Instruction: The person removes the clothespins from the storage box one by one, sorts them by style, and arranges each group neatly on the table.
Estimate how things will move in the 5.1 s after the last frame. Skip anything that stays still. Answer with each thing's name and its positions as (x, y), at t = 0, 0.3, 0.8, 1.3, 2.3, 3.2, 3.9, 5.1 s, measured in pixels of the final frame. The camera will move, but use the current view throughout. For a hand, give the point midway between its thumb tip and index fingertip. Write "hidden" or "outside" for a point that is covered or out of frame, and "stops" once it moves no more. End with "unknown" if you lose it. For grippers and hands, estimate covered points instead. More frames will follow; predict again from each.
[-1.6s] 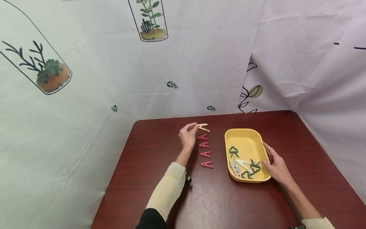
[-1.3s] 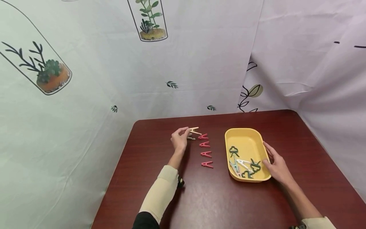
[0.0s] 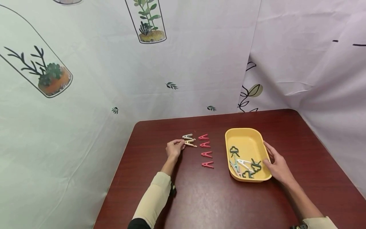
left hand: (182, 142) (182, 142) (182, 142) (181, 142) (174, 138) (179, 124) (206, 125) (243, 150)

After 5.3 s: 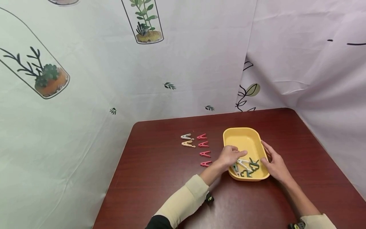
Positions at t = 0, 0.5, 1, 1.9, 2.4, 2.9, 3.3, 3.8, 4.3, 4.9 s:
white clothespin: (242, 162) (242, 162) (245, 163) (250, 164) (252, 162) (252, 158) (253, 157) (249, 151) (231, 141) (207, 139)
left hand: (242, 153) (242, 162) (240, 162) (242, 164) (247, 161) (250, 158) (250, 156) (244, 150) (225, 141) (200, 139)

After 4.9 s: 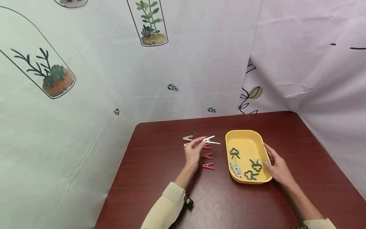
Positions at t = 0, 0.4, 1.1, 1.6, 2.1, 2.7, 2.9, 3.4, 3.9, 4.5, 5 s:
white clothespin: (210, 140) (198, 142) (192, 148) (192, 152) stops
left hand: (203, 140) (190, 142) (184, 149) (184, 151) (185, 152) (183, 151) (183, 152) (183, 152) (182, 151) (173, 143) (175, 132)

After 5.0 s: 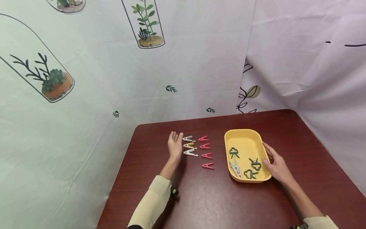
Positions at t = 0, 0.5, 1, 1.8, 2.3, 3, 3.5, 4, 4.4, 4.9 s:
mint green clothespin: (234, 167) (234, 167) (234, 167) hidden hidden hidden hidden hidden (249, 163) (250, 158)
dark green plant clip: (234, 153) (234, 153) (234, 153) (234, 153) (234, 151) (241, 149) stops
left hand: (174, 133) (197, 132) (226, 144) (238, 154) (239, 155) (239, 152) (241, 156) (245, 159) (243, 159) (244, 153)

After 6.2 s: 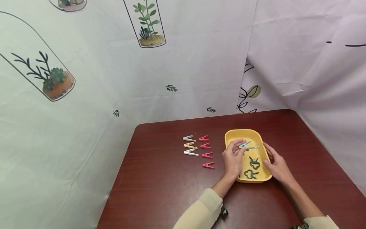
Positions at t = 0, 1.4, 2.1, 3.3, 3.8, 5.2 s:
mint green clothespin: (247, 146) (204, 146) (193, 154) (192, 161) stops
left hand: (245, 144) (197, 145) (185, 154) (183, 159) stops

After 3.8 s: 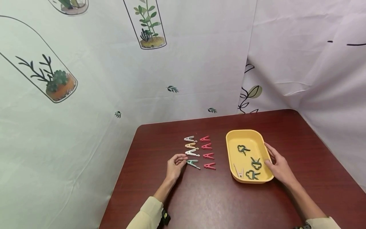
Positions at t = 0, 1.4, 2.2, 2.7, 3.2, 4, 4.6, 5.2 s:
left hand: (184, 160) (184, 162) (181, 162) (182, 162) (176, 146) (219, 143) (239, 158) (240, 160)

